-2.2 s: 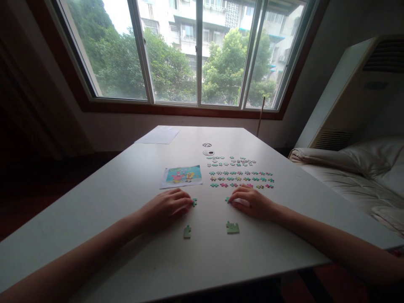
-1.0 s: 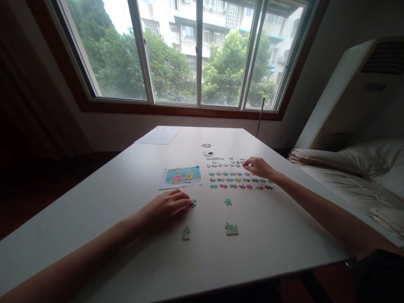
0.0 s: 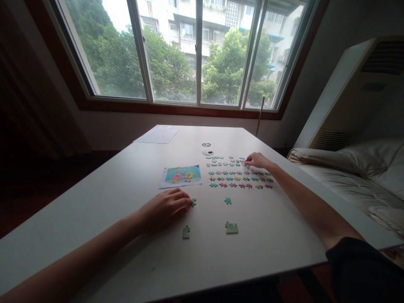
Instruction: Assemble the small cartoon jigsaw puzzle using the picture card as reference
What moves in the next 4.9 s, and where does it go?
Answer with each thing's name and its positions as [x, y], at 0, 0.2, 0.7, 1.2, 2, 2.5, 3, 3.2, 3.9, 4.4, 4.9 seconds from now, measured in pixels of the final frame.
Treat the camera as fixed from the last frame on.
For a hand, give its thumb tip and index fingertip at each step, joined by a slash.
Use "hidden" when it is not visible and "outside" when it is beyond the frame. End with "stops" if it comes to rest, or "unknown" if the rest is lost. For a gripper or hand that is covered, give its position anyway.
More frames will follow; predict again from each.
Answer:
green edge puzzle piece: [246, 165] [244, 164] [238, 164] [205, 203] [202, 202] [199, 203] stops
right hand: [245, 164]/[246, 165] [243, 166]/[245, 166] [237, 165]/[237, 164] [205, 203]/[201, 200] [204, 208]/[203, 202] [199, 206]/[200, 202] [205, 198]/[205, 196] [218, 195]/[217, 195] [230, 201]/[227, 200] [231, 201]/[228, 200] [229, 196]/[227, 196]

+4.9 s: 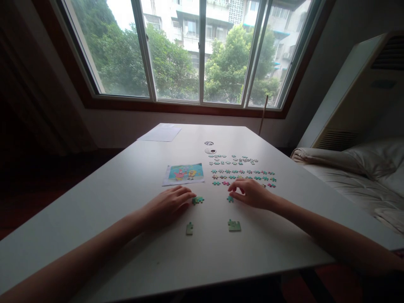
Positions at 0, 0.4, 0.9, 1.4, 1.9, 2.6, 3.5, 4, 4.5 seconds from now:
green edge puzzle piece: [224, 156] [224, 156] [219, 155] [216, 155] [214, 198] [213, 203] stops
right hand: [232, 194]/[229, 194] [224, 164]/[223, 166] [216, 156]/[217, 154] [214, 154]/[215, 154] [216, 195]/[214, 195] [221, 200]/[214, 199] [216, 195]/[216, 193] [236, 163]/[236, 163] [235, 164]/[236, 163]

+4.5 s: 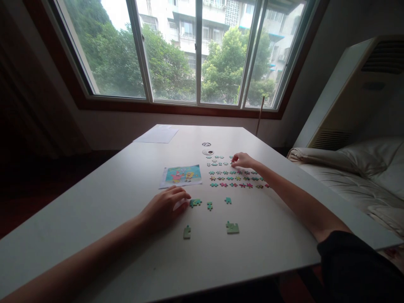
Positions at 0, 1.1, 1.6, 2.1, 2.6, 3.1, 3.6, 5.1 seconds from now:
green and yellow puzzle piece: [233, 162] [209, 223] stops
teal-green puzzle piece: [226, 164] hidden [227, 164] [219, 201] [218, 210] stops
narrow green puzzle piece: [208, 165] [208, 165] [208, 165] [208, 165] [208, 165] [209, 165] [206, 165] [199, 213]
right hand: [232, 165]/[233, 165] [222, 175]/[220, 176] [225, 165]/[226, 165] [219, 200]/[218, 196] [215, 201]/[216, 197] [210, 166]/[209, 164] [205, 167]/[208, 166] [245, 165]/[248, 165]

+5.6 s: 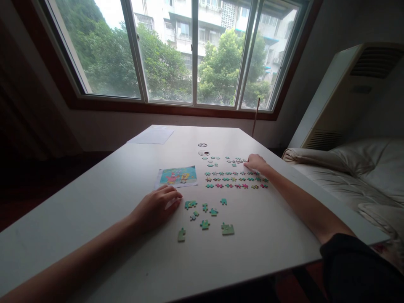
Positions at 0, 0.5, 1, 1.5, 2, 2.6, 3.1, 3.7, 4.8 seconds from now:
green edge puzzle piece: [205, 207] [205, 207] [205, 207] [205, 207] [205, 207] [205, 207] [205, 207] [203, 207] [196, 204]
small green puzzle piece: hidden [248, 164] [228, 179] [225, 215] stops
left hand: [179, 200]/[182, 200] [180, 200]/[183, 200] [179, 201]/[182, 200] [184, 217]/[192, 221] [178, 210]/[191, 210] [176, 208]/[186, 210] [176, 208]/[188, 208] stops
right hand: [245, 164]/[249, 163] [246, 165]/[249, 165] [229, 180]/[229, 179] [226, 206]/[224, 206] [225, 203]/[222, 203] [218, 213]/[212, 211] [212, 209]/[207, 206] [205, 209]/[204, 206] [199, 207]/[196, 202]

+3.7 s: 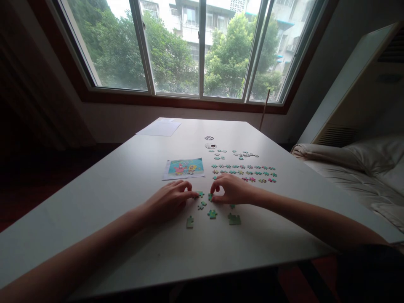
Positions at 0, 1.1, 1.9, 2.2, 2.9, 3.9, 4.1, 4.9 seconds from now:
green edge puzzle piece: [211, 197] [204, 194] [204, 194] [204, 194] [204, 195] [221, 208] stops
small green puzzle piece: [232, 205] [232, 205] [232, 205] [232, 205] [232, 205] [232, 205] [232, 205] [218, 190]
right hand: [213, 199]/[212, 195] [207, 196]/[204, 192] [207, 196]/[203, 194] [207, 196]/[203, 194] [207, 197]/[205, 193] [222, 207]/[224, 204] [228, 203]/[230, 200] [218, 194]/[219, 190]

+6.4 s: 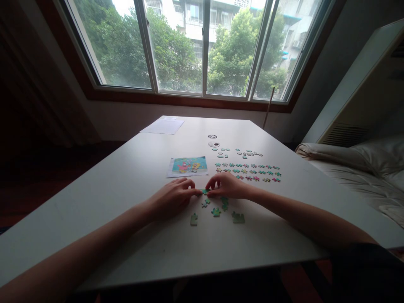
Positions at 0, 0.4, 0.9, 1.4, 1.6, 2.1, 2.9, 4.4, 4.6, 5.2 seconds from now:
teal-green puzzle piece: [224, 199] [224, 199] [224, 199] [224, 199] [224, 199] [224, 199] [225, 196] [225, 194] [224, 194] [208, 188]
left hand: [189, 194]/[202, 194] [187, 192]/[195, 193] [185, 189]/[193, 190] [185, 189]/[193, 190] [185, 189]/[193, 191] [186, 189]/[193, 191] [186, 189]/[192, 190] [187, 190]/[194, 192] [188, 190]/[196, 191] [189, 191]/[198, 191]
right hand: [207, 196]/[206, 191] [207, 193]/[206, 188] [207, 190]/[206, 188] [215, 181]/[213, 181] [224, 183]/[223, 184] [230, 196]/[222, 196] [228, 197]/[224, 196] [230, 194]/[230, 196] [228, 195]/[228, 196] [213, 188]/[213, 188]

